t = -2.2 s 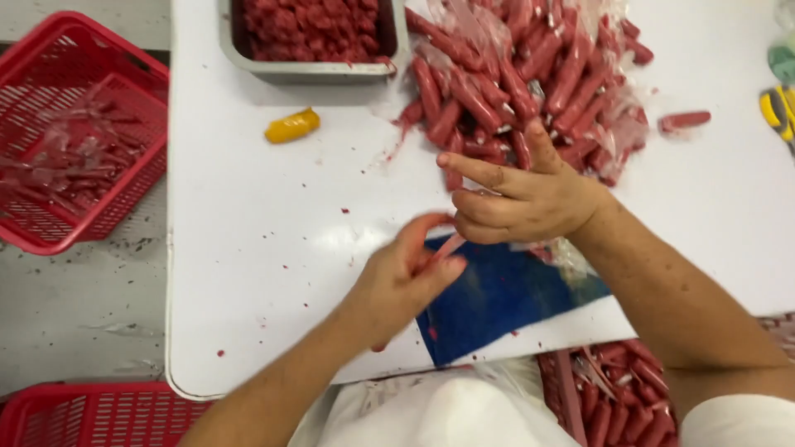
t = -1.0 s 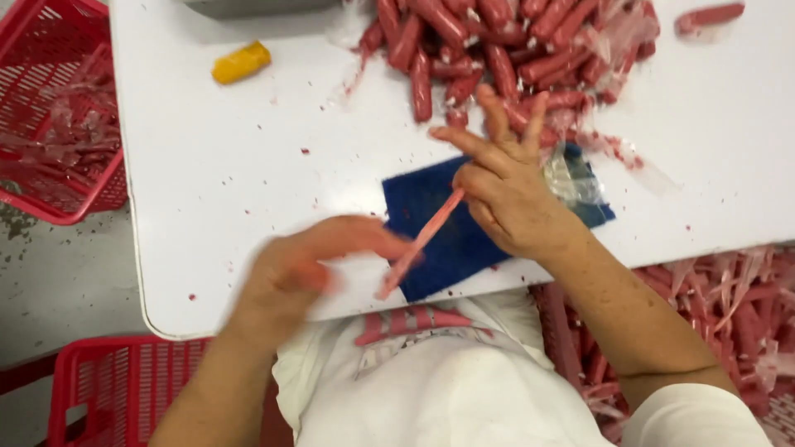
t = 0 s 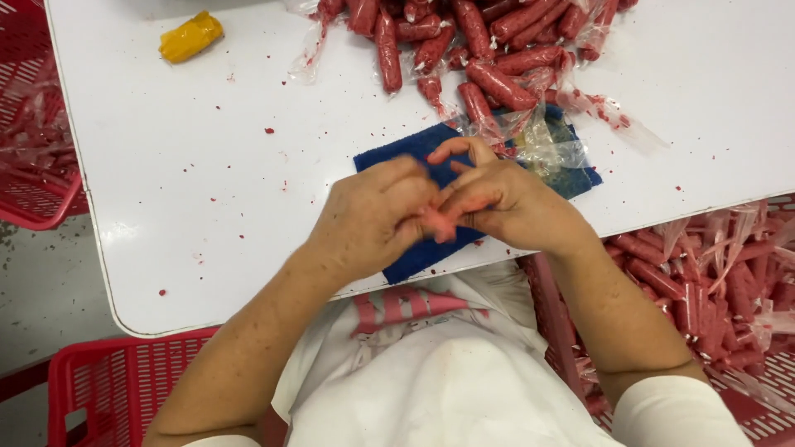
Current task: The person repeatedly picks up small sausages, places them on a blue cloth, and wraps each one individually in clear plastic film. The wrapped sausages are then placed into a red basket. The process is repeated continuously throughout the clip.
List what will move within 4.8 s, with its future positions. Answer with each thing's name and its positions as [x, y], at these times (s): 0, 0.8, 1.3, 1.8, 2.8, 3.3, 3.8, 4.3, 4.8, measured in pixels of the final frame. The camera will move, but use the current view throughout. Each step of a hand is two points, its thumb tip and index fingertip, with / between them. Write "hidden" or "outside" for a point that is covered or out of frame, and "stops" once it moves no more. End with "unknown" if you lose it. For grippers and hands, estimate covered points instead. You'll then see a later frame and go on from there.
red sausage in clear plastic: [437, 223] [435, 203] [430, 231] hidden hidden hidden hidden hidden hidden
red sausage in clear plastic: [501, 84] [501, 84] [501, 84] [500, 62] [450, 202] [438, 223] [361, 223] [296, 186] [198, 129]
left hand: [453, 227]/[436, 201] [441, 226]/[441, 189] [438, 223]/[447, 221] [499, 111]/[528, 73] [469, 178]/[487, 91] [458, 233]/[428, 237] [376, 245]/[388, 194] [344, 184]/[347, 130] [247, 147]/[254, 127]
right hand: [448, 222]/[437, 229] [433, 190]/[435, 182] [429, 222]/[421, 191] [645, 286]/[651, 252] [489, 160]/[474, 154] [523, 231]/[451, 188] [373, 212]/[367, 211] [338, 121]/[344, 119] outside

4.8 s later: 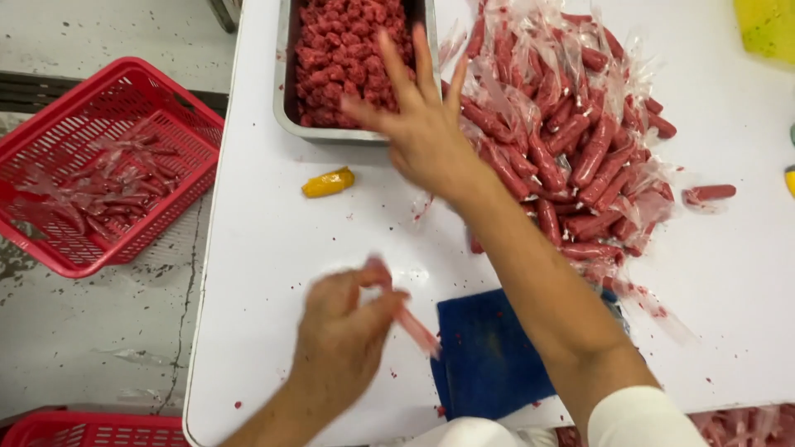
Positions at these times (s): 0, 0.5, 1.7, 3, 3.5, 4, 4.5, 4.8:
red sausage in clear plastic: [370, 292] [491, 388] [542, 410] [542, 384] hidden hidden hidden hidden
red sausage in clear plastic: [550, 289] [550, 289] [550, 289] [550, 289] [547, 281] [549, 384] [533, 395] [502, 396]
left hand: [393, 305]/[405, 292] [456, 362]/[489, 363] [501, 385]/[498, 374] [529, 376]/[525, 372] [585, 323]/[588, 332] [609, 362]/[598, 307] [554, 419]/[525, 410] [519, 418]/[504, 393]
right hand: [407, 124]/[331, 101] [495, 363]/[459, 337] [518, 392]/[508, 401] [509, 377]/[499, 337] outside/[667, 436] [599, 334]/[594, 344] [594, 412]/[556, 372] [541, 387]/[534, 394]

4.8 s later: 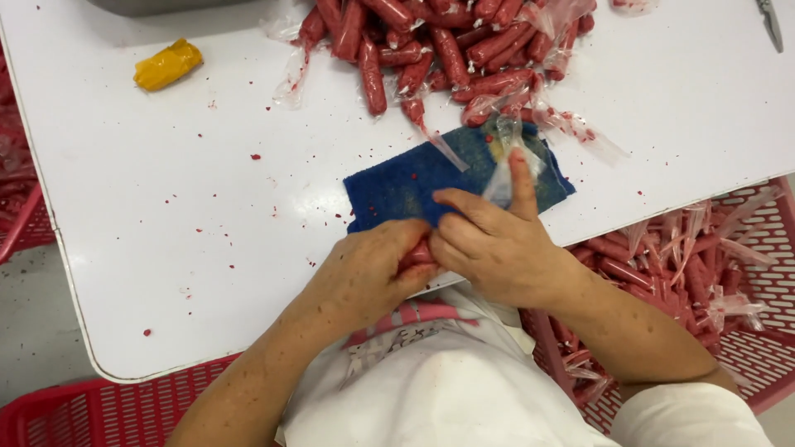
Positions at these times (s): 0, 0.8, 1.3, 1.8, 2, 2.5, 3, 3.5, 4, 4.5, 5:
red sausage in clear plastic: [416, 255] [308, 245] [283, 266] [407, 205] [421, 214] [455, 248] [432, 315] [425, 190] [431, 233] [435, 211] [471, 225]
left hand: [435, 270]/[416, 250] [363, 238]/[362, 173] [320, 215]/[310, 218] [422, 206]/[433, 164] [445, 158]/[456, 179] [339, 283]/[376, 236] [409, 313]/[412, 315] [446, 231]/[440, 227] [442, 252]/[416, 232] [443, 281]/[433, 224] [476, 231]/[481, 239]
right hand: [446, 231]/[446, 243] [443, 71]/[413, 88] [294, 26]/outside [397, 195]/[381, 199] [431, 228]/[409, 226] [438, 254]/[426, 248] [464, 331]/[450, 336] [447, 213]/[439, 217] [429, 241]/[423, 233] [423, 208]/[417, 203] [477, 241]/[444, 210]

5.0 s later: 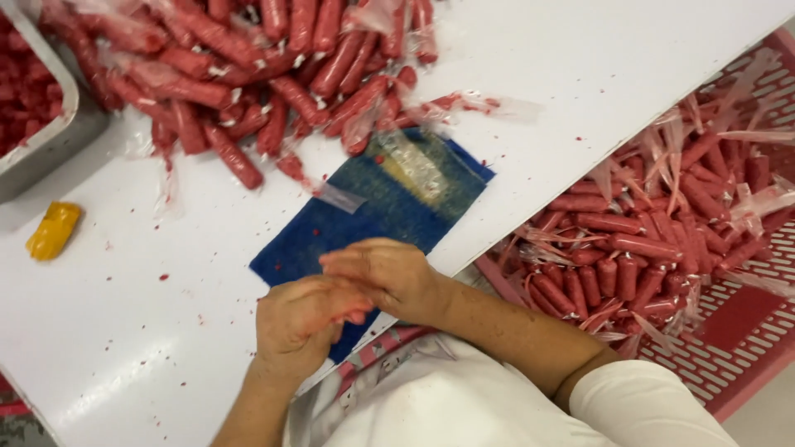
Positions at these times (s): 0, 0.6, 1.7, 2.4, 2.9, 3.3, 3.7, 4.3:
red sausage in clear plastic: [356, 104] [387, 83] [343, 263] [290, 327] [212, 389] [184, 403] [64, 345] [280, 285]
left hand: [339, 303]/[366, 295] [399, 88]/[396, 93] [380, 264]/[369, 229] [324, 325]/[308, 305] [270, 386]/[280, 316] [213, 359]/[227, 326] [108, 319]/[104, 310] [179, 416]/[222, 359]
right hand: [362, 299]/[333, 270] [511, 250]/[498, 212] [382, 201]/[382, 183] [301, 304]/[316, 304] [237, 303]/[259, 288] outside [3, 207]/outside [270, 295]/[279, 297]

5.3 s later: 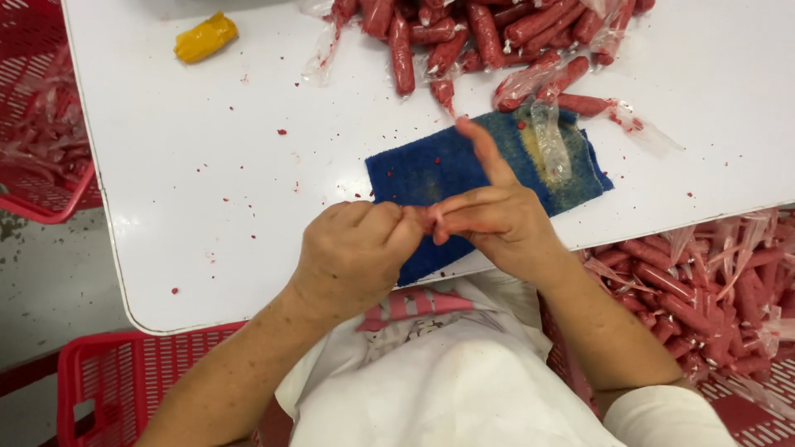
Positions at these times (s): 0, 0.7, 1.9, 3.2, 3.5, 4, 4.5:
red sausage in clear plastic: [425, 220] [427, 196] hidden hidden hidden hidden hidden
red sausage in clear plastic: [563, 77] [563, 77] [488, 186] [430, 207] [463, 246] [450, 211] [451, 251]
left hand: [408, 227]/[419, 214] [424, 222]/[398, 187] [614, 102]/[621, 110] [463, 254]/[463, 274] [457, 240]/[445, 232] [466, 256]/[455, 229] [462, 239]/[477, 245]
right hand: [442, 219]/[436, 227] [427, 209]/[445, 189] [542, 149]/[542, 144] [459, 236]/[455, 231] [461, 247]/[453, 256] [443, 216]/[448, 209] [492, 248]/[473, 227]

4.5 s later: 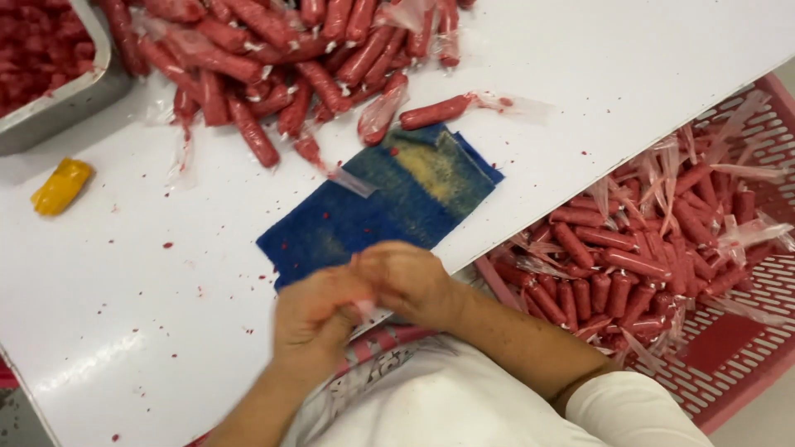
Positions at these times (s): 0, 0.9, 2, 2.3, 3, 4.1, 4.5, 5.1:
red sausage in clear plastic: [435, 113] [423, 207] [371, 214] [354, 224] [393, 388] [366, 280] [359, 249] [384, 303]
left hand: [349, 289]/[364, 289] [426, 244]/[407, 172] [270, 238]/[327, 258] outside/[334, 327] [331, 363]/[331, 361] [360, 323]/[334, 277] [365, 295]/[337, 277] [391, 299]/[372, 307]
right hand: [372, 291]/[353, 274] [451, 199]/[424, 202] [375, 242]/[376, 245] [340, 280]/[319, 265] [381, 378]/[383, 387] [344, 279]/[331, 304] [330, 276]/[333, 265] [393, 313]/[365, 293]

